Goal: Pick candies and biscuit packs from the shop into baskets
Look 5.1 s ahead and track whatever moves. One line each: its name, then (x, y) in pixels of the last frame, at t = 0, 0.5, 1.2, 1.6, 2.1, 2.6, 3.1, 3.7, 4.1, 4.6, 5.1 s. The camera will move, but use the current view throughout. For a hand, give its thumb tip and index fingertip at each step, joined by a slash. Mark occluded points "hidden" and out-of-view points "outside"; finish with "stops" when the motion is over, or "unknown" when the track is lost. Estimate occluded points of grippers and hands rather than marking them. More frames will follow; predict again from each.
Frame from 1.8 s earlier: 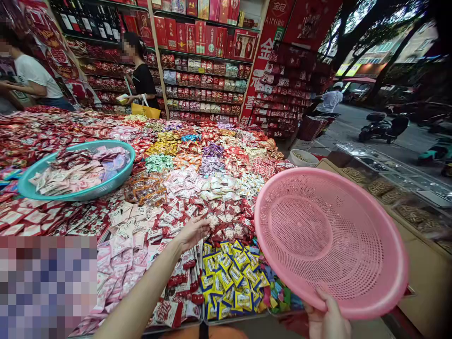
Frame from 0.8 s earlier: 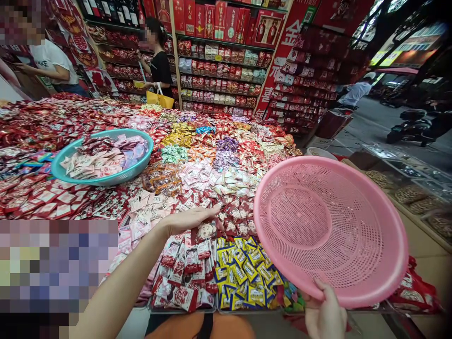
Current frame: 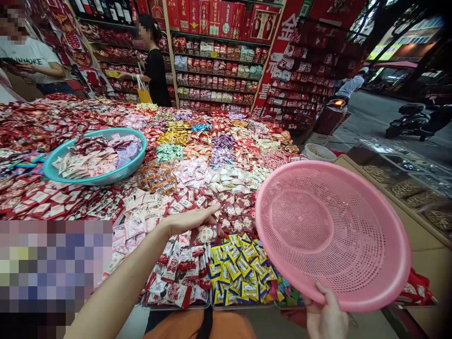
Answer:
pink plastic colander basket: (331, 234) (336, 236) (372, 265) (351, 247) (338, 241) (336, 238) (313, 221) stops
yellow and blue candy packet: hidden hidden hidden hidden (230, 249) (226, 232) (219, 232) (220, 233) (209, 224) (197, 225) (210, 233)
left hand: (220, 208)/(220, 234) (213, 214)/(208, 213) (220, 202)/(216, 203) (237, 254)/(226, 259) (230, 251)/(224, 257) (221, 231)/(214, 237) (213, 226)/(204, 231) (213, 227)/(204, 233) (210, 227)/(210, 219) (206, 229)/(208, 216) (209, 225)/(213, 223)
right hand: (314, 279)/(321, 281) (317, 280)/(324, 280) (344, 313)/(352, 315) (332, 295)/(338, 297) (322, 290)/(329, 289) (318, 286)/(324, 286) (301, 272)/(306, 273) (302, 278)/(307, 276) (299, 276)/(305, 277) (300, 272)/(306, 273) (303, 276)/(310, 276)

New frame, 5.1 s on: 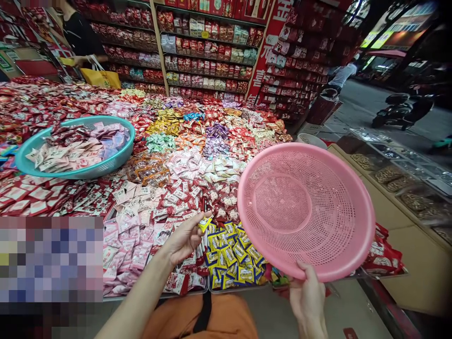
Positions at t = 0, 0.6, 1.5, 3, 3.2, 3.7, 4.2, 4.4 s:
pink plastic colander basket: (305, 210) (295, 196) (265, 154) (259, 147) (257, 148) (279, 146) (282, 140) (280, 136)
yellow and blue candy packet: (205, 223) (220, 222) (222, 229) (222, 231) (222, 231) (240, 223) (238, 223) (236, 226)
left hand: (204, 215)/(208, 214) (219, 228)/(219, 219) (220, 234)/(220, 242) (218, 231)/(213, 244) (218, 228)/(214, 241) unknown
right hand: (296, 258)/(302, 258) (285, 245)/(285, 240) (264, 230)/(263, 214) (262, 227)/(256, 211) (260, 226)/(256, 211) (272, 222)/(270, 207) (275, 223)/(272, 207) (272, 224)/(268, 206)

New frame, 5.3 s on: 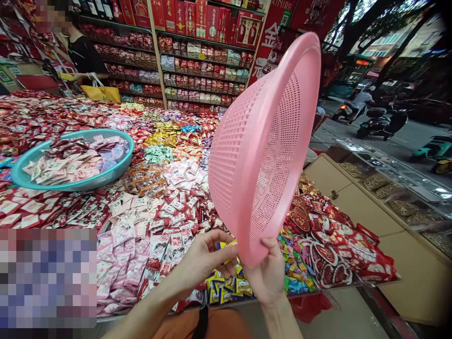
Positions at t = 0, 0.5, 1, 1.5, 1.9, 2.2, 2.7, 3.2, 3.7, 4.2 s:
pink plastic colander basket: (264, 153) (277, 146) (269, 168) (273, 169) (298, 152) (288, 152) (287, 152) (287, 152) (319, 199) (307, 201)
left hand: (244, 253)/(238, 247) (239, 255)/(239, 250) (230, 251)/(239, 235) (223, 251)/(229, 242) (217, 261)/(226, 257) (214, 263)/(221, 262) (213, 264)/(220, 263) (212, 256)/(215, 250) (230, 243)/(226, 249) (228, 252)/(229, 255)
right hand: (258, 236)/(251, 221) (264, 237)/(258, 218) (259, 237)/(254, 222) (259, 239)/(254, 226) (269, 241)/(265, 236) (268, 240)/(261, 241) (267, 240)/(261, 239) (269, 239)/(264, 234) (297, 259)/(294, 245) (291, 255)/(289, 245)

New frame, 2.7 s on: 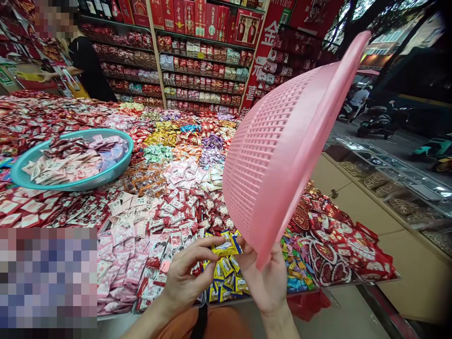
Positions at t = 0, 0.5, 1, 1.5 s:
pink plastic colander basket: (285, 151) (285, 151) (318, 198) (306, 200)
left hand: (211, 262)/(218, 261) (210, 254)/(213, 248) (229, 241)/(225, 248) (227, 251)/(228, 254)
right hand: (265, 238)/(259, 237) (267, 238)/(262, 232) (296, 257)/(292, 243) (290, 254)/(287, 243)

